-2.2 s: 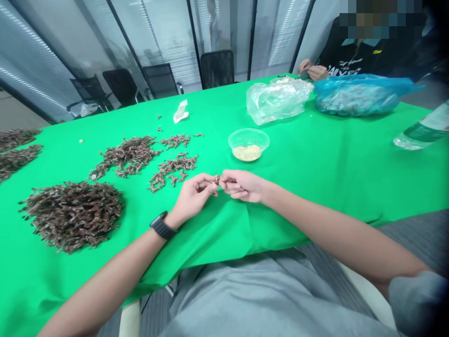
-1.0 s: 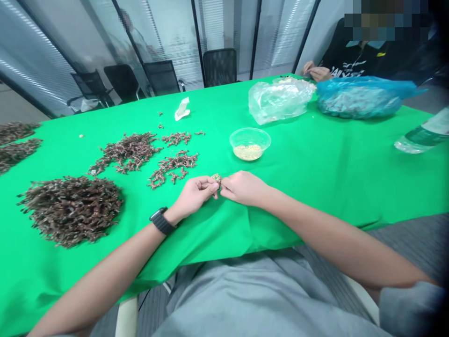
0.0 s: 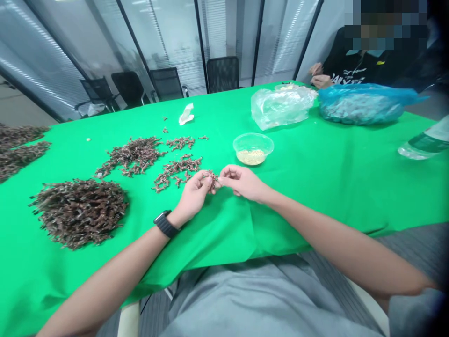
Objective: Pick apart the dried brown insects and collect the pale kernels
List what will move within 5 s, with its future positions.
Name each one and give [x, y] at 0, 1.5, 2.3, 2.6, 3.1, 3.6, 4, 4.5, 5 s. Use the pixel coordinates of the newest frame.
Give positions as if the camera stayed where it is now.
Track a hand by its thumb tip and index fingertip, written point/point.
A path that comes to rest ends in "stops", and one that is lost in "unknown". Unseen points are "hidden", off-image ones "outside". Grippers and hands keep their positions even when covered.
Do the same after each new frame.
right hand: [218, 181]/[219, 181] [219, 185]/[212, 184] [221, 183]/[217, 182] [224, 181]/[216, 183] [227, 182]/[217, 185] [220, 186]/[218, 186] [217, 184]/[219, 182] [215, 187]/[221, 190] [216, 190]/[221, 194]

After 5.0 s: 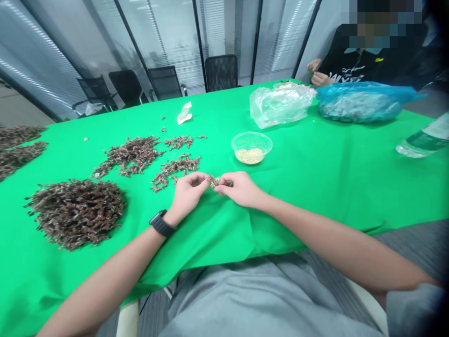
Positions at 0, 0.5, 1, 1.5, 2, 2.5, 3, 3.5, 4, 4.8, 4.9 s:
dried brown insect: [213, 181] [214, 181] [214, 178] [215, 184] [215, 182] [215, 181] [215, 181] [215, 182] [200, 189] [96, 170] [97, 171]
left hand: [212, 179]/[211, 183] [212, 181]/[212, 183] [211, 179]/[211, 181] [214, 184]/[212, 189] [214, 182]/[212, 186] [214, 181]/[214, 183] [213, 183]/[214, 184] [214, 184]/[217, 174] [201, 193]/[208, 190] [96, 172]/[104, 174] [96, 172]/[104, 174]

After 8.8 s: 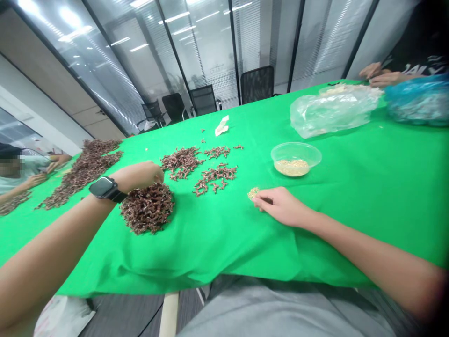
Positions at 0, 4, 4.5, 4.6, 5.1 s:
dried brown insect: hidden hidden hidden [163, 182] [173, 168]

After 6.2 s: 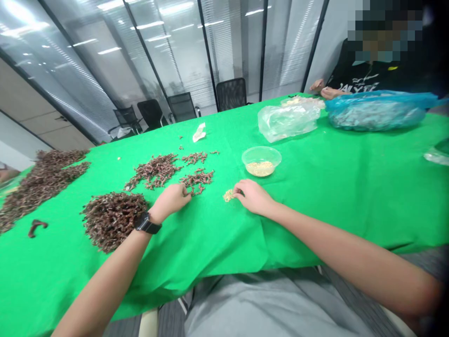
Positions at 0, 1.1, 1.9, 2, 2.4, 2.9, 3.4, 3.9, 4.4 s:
dried brown insect: [189, 193] [206, 190] [225, 196] [225, 195] [227, 196] [227, 195] [226, 195] [226, 195] hidden
left hand: [189, 196]/[184, 199] [208, 181]/[202, 192] [230, 198]/[228, 200] [230, 198]/[228, 201] [232, 199]/[229, 203] [228, 195]/[225, 199] [232, 197]/[228, 201] [230, 197]/[227, 201] [220, 189]/[214, 203]
right hand: [235, 194]/[235, 197] [233, 191]/[231, 189] [228, 198]/[227, 192] [228, 199]/[226, 193] [230, 199]/[227, 195] [232, 195]/[230, 196] [227, 197]/[228, 200] [229, 200]/[231, 205] [232, 198]/[231, 202]

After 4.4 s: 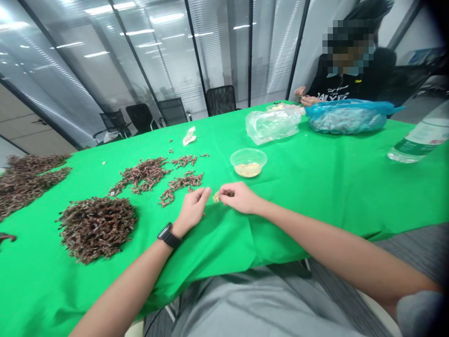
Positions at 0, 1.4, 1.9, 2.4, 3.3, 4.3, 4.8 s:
left hand: [209, 190]/[203, 204] [220, 197]/[218, 199] [221, 198]/[218, 200] [221, 201]/[219, 202] [217, 196]/[218, 205] [214, 192]/[214, 194] [213, 191]/[213, 193]
right hand: [220, 199]/[220, 203] [220, 196]/[220, 200] [220, 195]/[221, 201] [220, 197]/[221, 202] [222, 194]/[215, 190] [229, 195]/[229, 198] [228, 197]/[229, 200]

